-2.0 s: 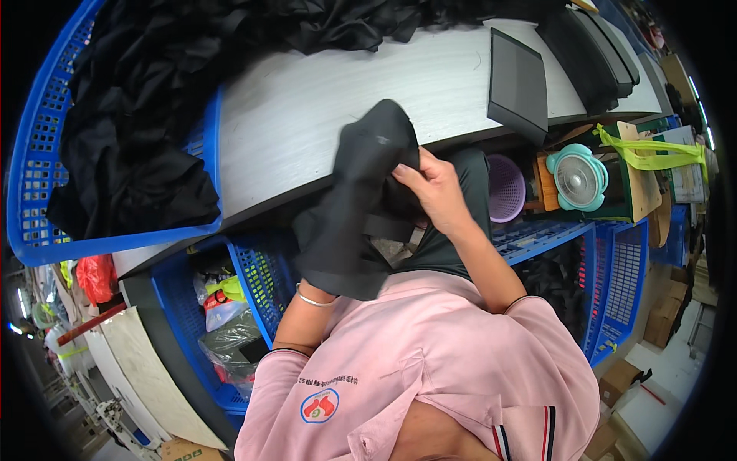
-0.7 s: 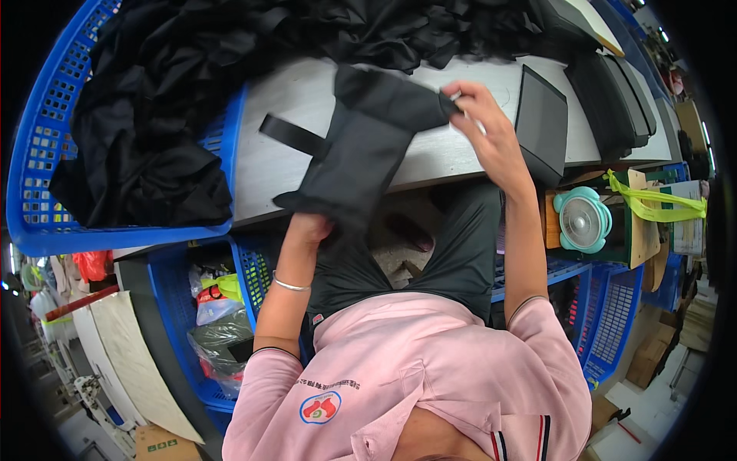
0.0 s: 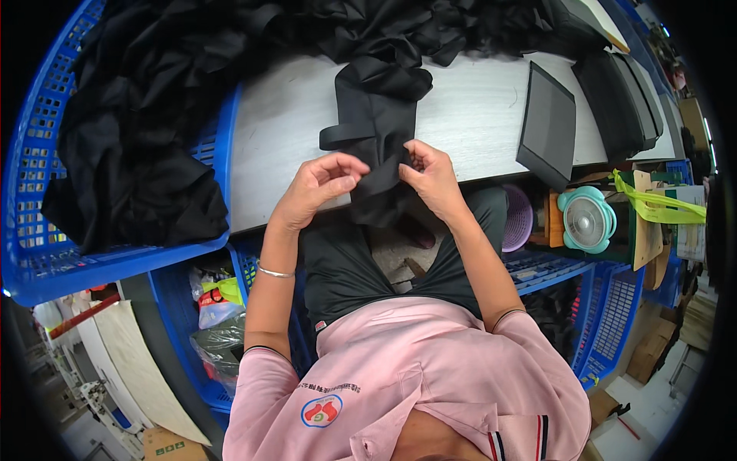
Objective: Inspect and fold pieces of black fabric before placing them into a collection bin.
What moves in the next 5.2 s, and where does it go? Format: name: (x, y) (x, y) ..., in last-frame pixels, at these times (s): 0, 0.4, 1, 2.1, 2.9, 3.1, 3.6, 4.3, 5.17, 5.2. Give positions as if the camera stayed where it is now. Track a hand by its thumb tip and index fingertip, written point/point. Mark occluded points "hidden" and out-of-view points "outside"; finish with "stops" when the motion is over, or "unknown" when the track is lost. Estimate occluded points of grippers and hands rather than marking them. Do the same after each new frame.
black fabric pouch with strap: (378, 136) (372, 131) (377, 125) (384, 126) (384, 126) (384, 126) (366, 126) (381, 119) (451, 182) (448, 183)
stiff black rectangular panel: (548, 124) (548, 124) (548, 124) (575, 111) (373, 226) (384, 224) (413, 243) (407, 210) hidden hidden
left hand: (354, 176)/(360, 158) (368, 169)/(362, 160) (334, 160)/(327, 143) (448, 254)/(445, 198) (407, 246)/(410, 225) (420, 251)/(420, 236) (355, 196)/(353, 182) (361, 186)/(383, 160) (411, 243)/(424, 211) (406, 242)/(425, 214)
right hand: (390, 172)/(398, 157) (394, 168)/(402, 154) (431, 144)/(445, 127) (550, 173)/(551, 168) (431, 286)/(458, 255) (417, 291)/(438, 250) (453, 279)/(449, 258) (433, 258)/(428, 220) (469, 188)/(453, 167) (468, 190)/(453, 168)

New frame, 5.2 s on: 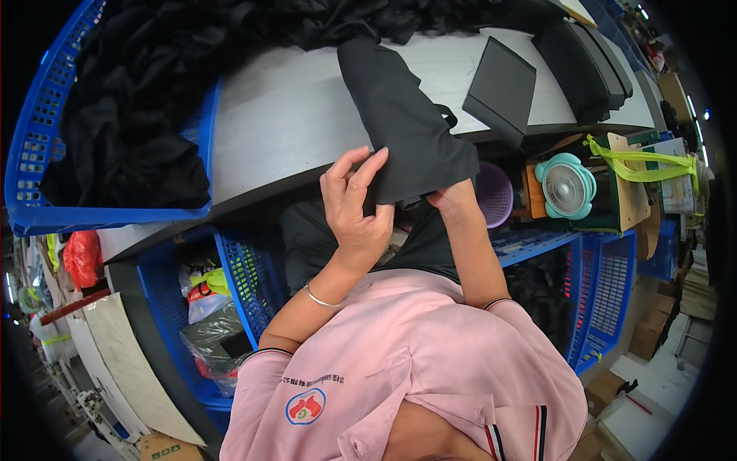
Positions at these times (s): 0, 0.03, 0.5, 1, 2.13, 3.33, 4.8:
black fabric pouch with strap: (405, 127) (403, 128) (392, 133) (385, 121) (421, 105) (365, 151) (387, 177)
left hand: (377, 191)/(381, 150) (372, 190)/(383, 152) (381, 207)/(388, 167) (374, 215)/(361, 175) (378, 180)/(391, 179) (355, 175)/(349, 157) (355, 179)/(363, 170)
right hand: (429, 138)/(414, 125) (428, 140)/(414, 126) (417, 152)/(403, 140) (404, 143)/(395, 137) (383, 186)/(385, 186) (372, 238)/(367, 230) (437, 162)/(421, 163)

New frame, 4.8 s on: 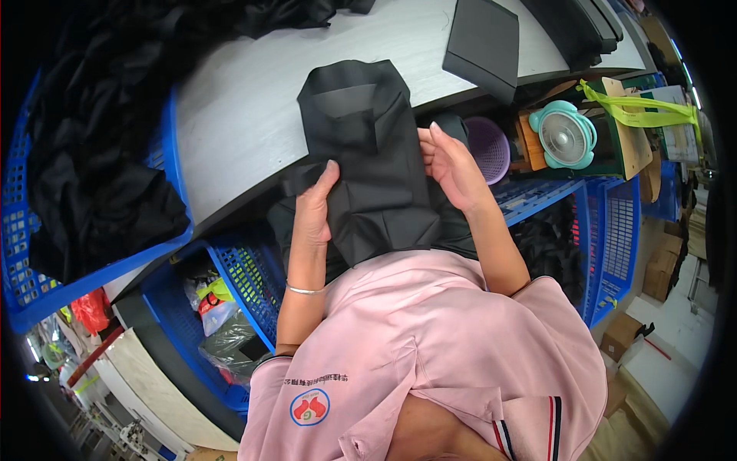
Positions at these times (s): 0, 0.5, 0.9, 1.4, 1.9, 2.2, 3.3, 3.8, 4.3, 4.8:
black fabric pouch with strap: (368, 161) (368, 160) (368, 167) (420, 183) (572, 238) hidden hidden hidden hidden hidden
black fabric pouch with strap: hidden hidden hidden hidden hidden hidden (309, 77) (328, 98) (367, 121) (408, 133)
left hand: (334, 168)/(342, 155) (356, 170)/(362, 164) (354, 171)/(359, 164) (391, 187)/(383, 166) (391, 200)/(388, 184) (380, 196)/(378, 182) (288, 100)/(279, 88) (386, 150)/(409, 132) (437, 203)/(448, 189) (375, 124)/(376, 123)
right hand: (422, 135)/(404, 138) (401, 156)/(403, 155) (425, 190)/(434, 175) (458, 204)/(444, 185) (582, 254)/(583, 249) (574, 220)/(575, 220) (386, 108)/(380, 112) (360, 154)/(360, 145) (375, 114)/(364, 100) (371, 97)/(360, 99)

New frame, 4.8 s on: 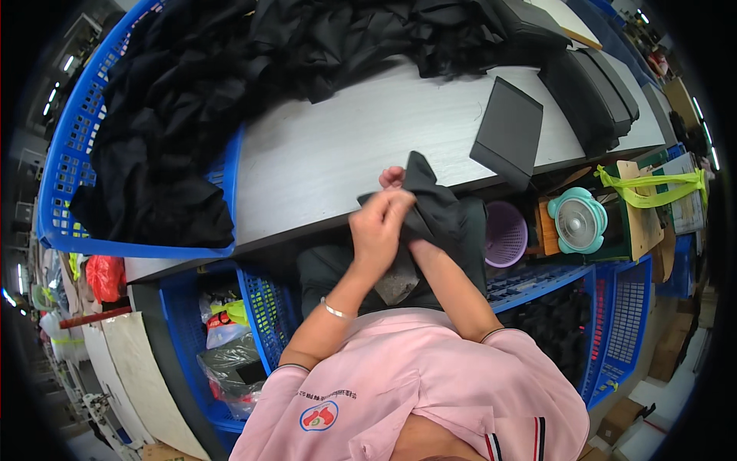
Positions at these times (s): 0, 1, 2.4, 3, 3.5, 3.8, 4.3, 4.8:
black fabric pouch with strap: (428, 210) (385, 268) (371, 253) (363, 244) (355, 180) (378, 143) (387, 139) (381, 147)
left hand: (402, 199)/(404, 198) (347, 201)/(368, 206) (379, 213)/(379, 194) (370, 201)/(389, 184) (337, 204)/(347, 195) (342, 205)/(340, 191) (366, 165)/(377, 153) (369, 170)/(367, 161)
right hand: (404, 175)/(395, 176) (401, 207)/(398, 222) (407, 173)/(401, 187) (403, 218)/(396, 195) (424, 141)/(418, 136) (443, 138)/(448, 123) (410, 174)/(416, 160) (419, 167)/(394, 158)

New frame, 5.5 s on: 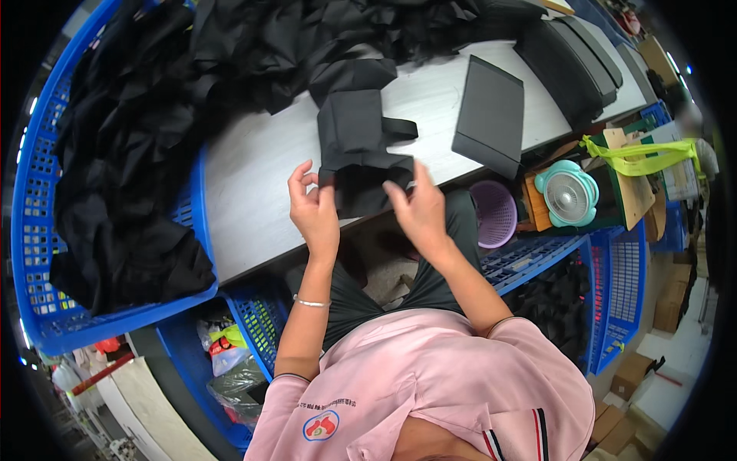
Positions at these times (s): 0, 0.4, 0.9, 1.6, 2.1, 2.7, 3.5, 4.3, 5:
black fabric pouch with strap: (357, 138) (363, 134) (362, 136) (362, 136) (362, 136) (362, 136) (351, 162) (398, 175) (401, 193)
stiff black rectangular panel: (489, 114) (489, 114) (488, 100) (406, 257) (394, 286) (395, 252) hidden (415, 262) hidden
left hand: (328, 182)/(313, 161) (328, 181)/(311, 154) (356, 223)/(346, 200) (353, 279)/(419, 248) (370, 301)/(404, 226) (375, 241)/(375, 222) (398, 256)/(427, 239) (371, 259)/(374, 231) (375, 279)/(387, 251)
right hand: (391, 186)/(408, 163) (438, 143)/(441, 131) (482, 120)/(485, 125) (443, 327)/(443, 329) (463, 327)/(462, 334) (429, 281)/(424, 262) (382, 219)/(387, 220) (427, 195)/(421, 175) (432, 193)/(417, 174)

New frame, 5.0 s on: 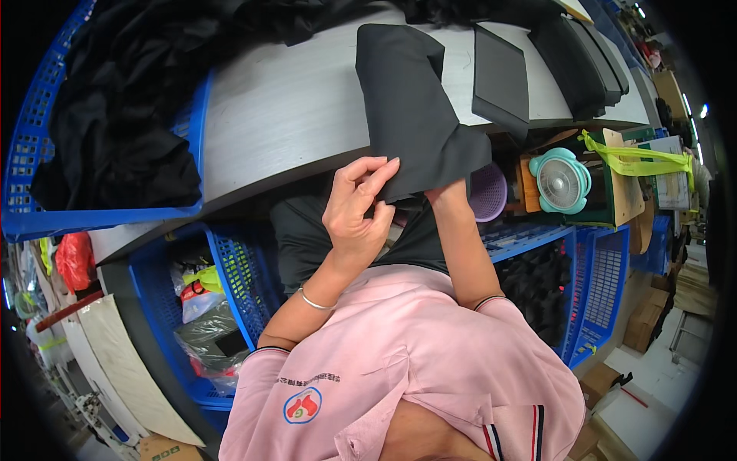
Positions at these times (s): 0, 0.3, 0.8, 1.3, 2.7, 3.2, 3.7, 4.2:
black fabric pouch with strap: (412, 115) (404, 116) (400, 99) (390, 91) (354, 148) (371, 187) (358, 185) (362, 190)
left hand: (374, 199)/(394, 162) (371, 202)/(389, 166) (347, 179)/(353, 155) (349, 162)/(356, 172) (338, 152)/(336, 137) (339, 171)/(350, 157) (351, 181)/(345, 169) (352, 186)/(350, 166)
right hand: (439, 129)/(425, 113) (431, 128)/(417, 113) (398, 131)/(404, 108) (364, 149)/(363, 134) (372, 233)/(370, 228) (399, 178)/(385, 169) (401, 170)/(402, 177) (399, 183)/(388, 171)

